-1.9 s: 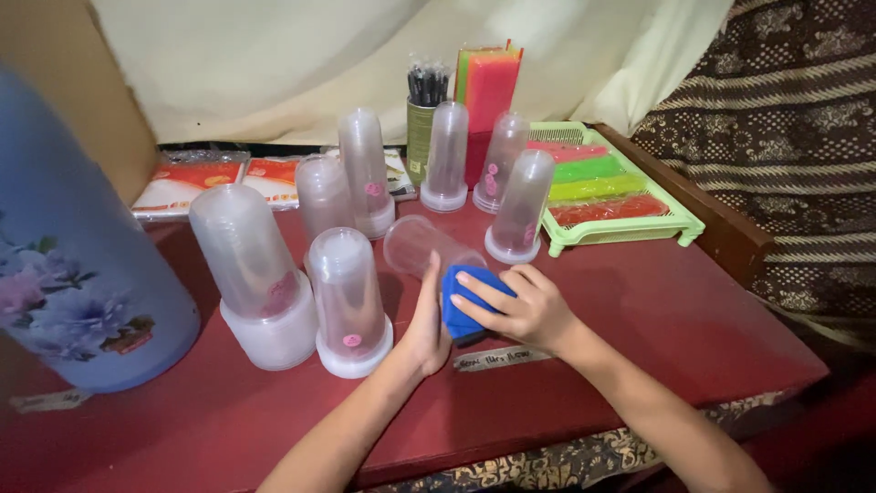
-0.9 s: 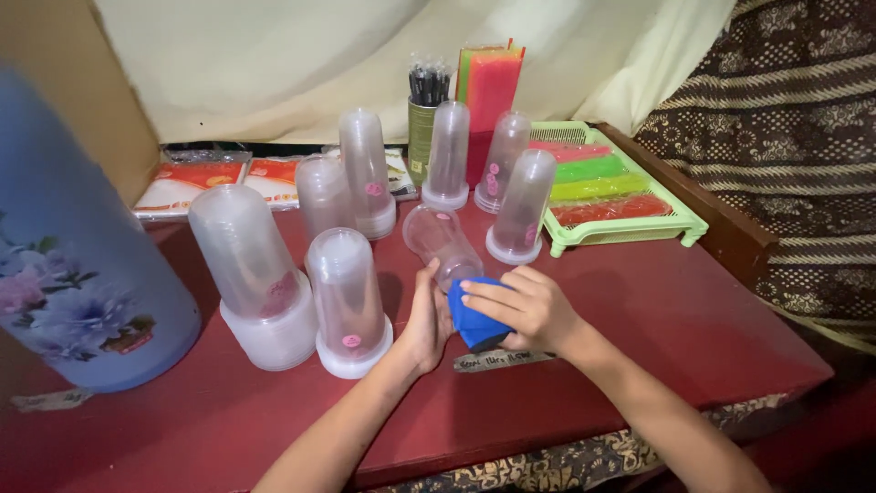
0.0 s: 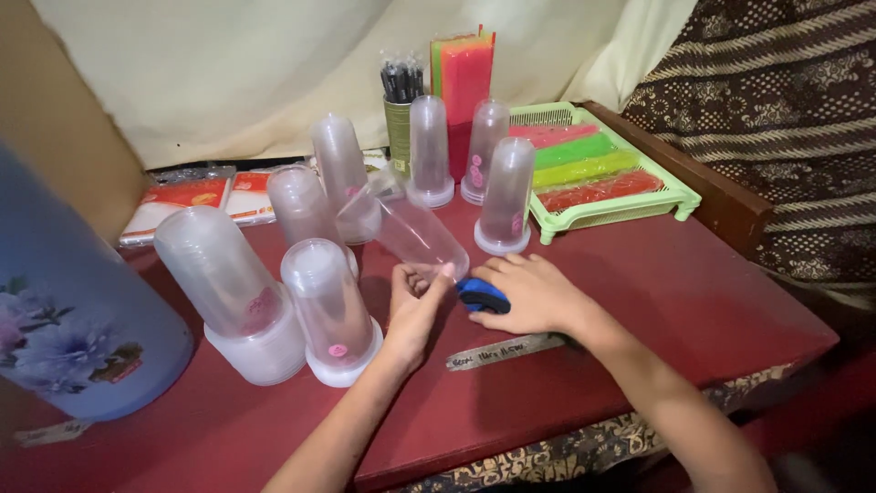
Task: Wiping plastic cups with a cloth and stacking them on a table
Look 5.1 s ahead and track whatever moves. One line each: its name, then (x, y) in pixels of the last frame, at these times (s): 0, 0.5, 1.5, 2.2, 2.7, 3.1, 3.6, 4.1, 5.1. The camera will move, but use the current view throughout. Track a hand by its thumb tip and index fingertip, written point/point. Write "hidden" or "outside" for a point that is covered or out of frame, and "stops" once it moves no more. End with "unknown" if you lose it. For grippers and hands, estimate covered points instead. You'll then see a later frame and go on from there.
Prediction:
clear plastic cup with pink sticker: (407, 231) (483, 230) (470, 236) (470, 220) (467, 222) stops
left hand: (450, 269)/(429, 268) (468, 290)/(431, 253) (476, 293)/(440, 242) (471, 296)/(407, 233) (471, 297)/(401, 235) (469, 296)/(394, 235) (469, 299)/(395, 236) (463, 290)/(401, 241) (465, 273)/(378, 234)
right hand: (471, 319)/(474, 275) (487, 259)/(483, 222) (480, 263)/(492, 208) (484, 257)/(483, 211) (481, 262)/(480, 220) (477, 266)/(471, 229) (480, 267)/(473, 230) (479, 269)/(473, 232) (471, 274)/(472, 229)

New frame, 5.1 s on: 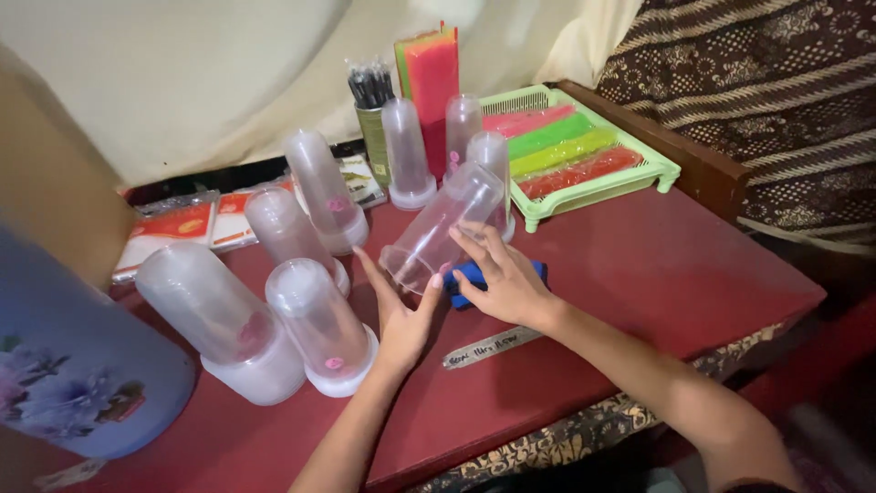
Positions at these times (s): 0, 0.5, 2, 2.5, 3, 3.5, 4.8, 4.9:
clear plastic cup with pink sticker: (442, 227) (450, 233) (304, 299) (309, 318) stops
stack of clear plastic cups: (489, 175) (489, 175) (489, 175) (489, 175) (479, 190) (432, 231) (461, 227) (461, 230)
left hand: (446, 272)/(357, 242) (428, 281)/(413, 257) (403, 295)/(392, 268) (425, 291)/(393, 257) (433, 289)/(399, 262) (432, 266)/(377, 251) (386, 273)/(448, 270) (383, 272)/(456, 270)
right hand: (454, 271)/(447, 228) (460, 270)/(487, 203) (340, 349)/(330, 276) (352, 333)/(330, 259) (469, 209)/(488, 184) (446, 225)/(441, 219) (472, 225)/(470, 199) (465, 231)/(464, 198)

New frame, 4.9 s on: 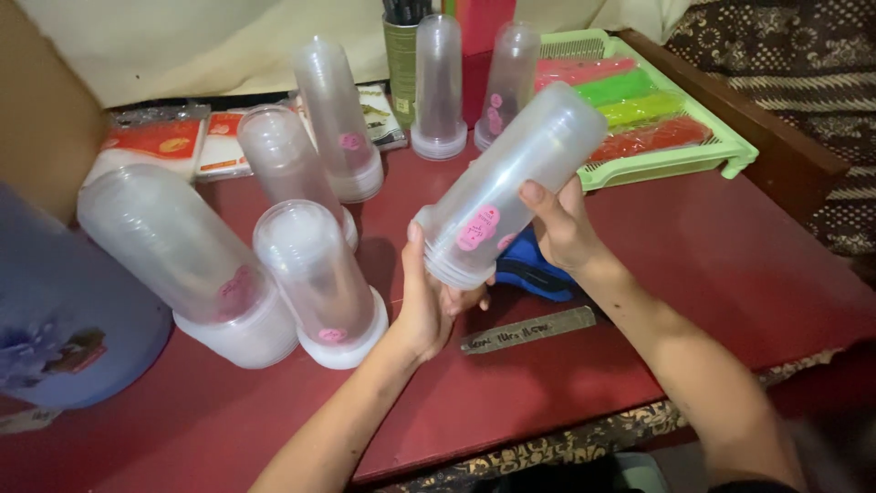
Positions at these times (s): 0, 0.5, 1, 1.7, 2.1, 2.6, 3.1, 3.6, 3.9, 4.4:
stack of clear plastic cups: (509, 188) (528, 209) (514, 214) (526, 219) (495, 195) (596, 99) (516, 140) (521, 120) stops
clear plastic cup: hidden (570, 141) (598, 102) (423, 198) (423, 192) (423, 192) (423, 192) (443, 190) (460, 177) (475, 142)
left hand: (407, 227)/(492, 235) (422, 231)/(521, 246) (404, 235)/(491, 234) (412, 245)/(505, 241) (397, 237)/(477, 241) (503, 276)/(480, 235) (473, 256)/(429, 217) (459, 250)/(407, 191) (463, 243)/(411, 182) (423, 237)/(383, 188)
right hand: (516, 190)/(518, 147) (559, 218)/(527, 151) (639, 138)/(566, 129) (447, 205)/(462, 129) (510, 262)/(487, 191) (601, 137)/(593, 163) (506, 169)/(533, 134) (460, 199)/(483, 128) (473, 179)/(496, 132) (480, 201)/(442, 190)

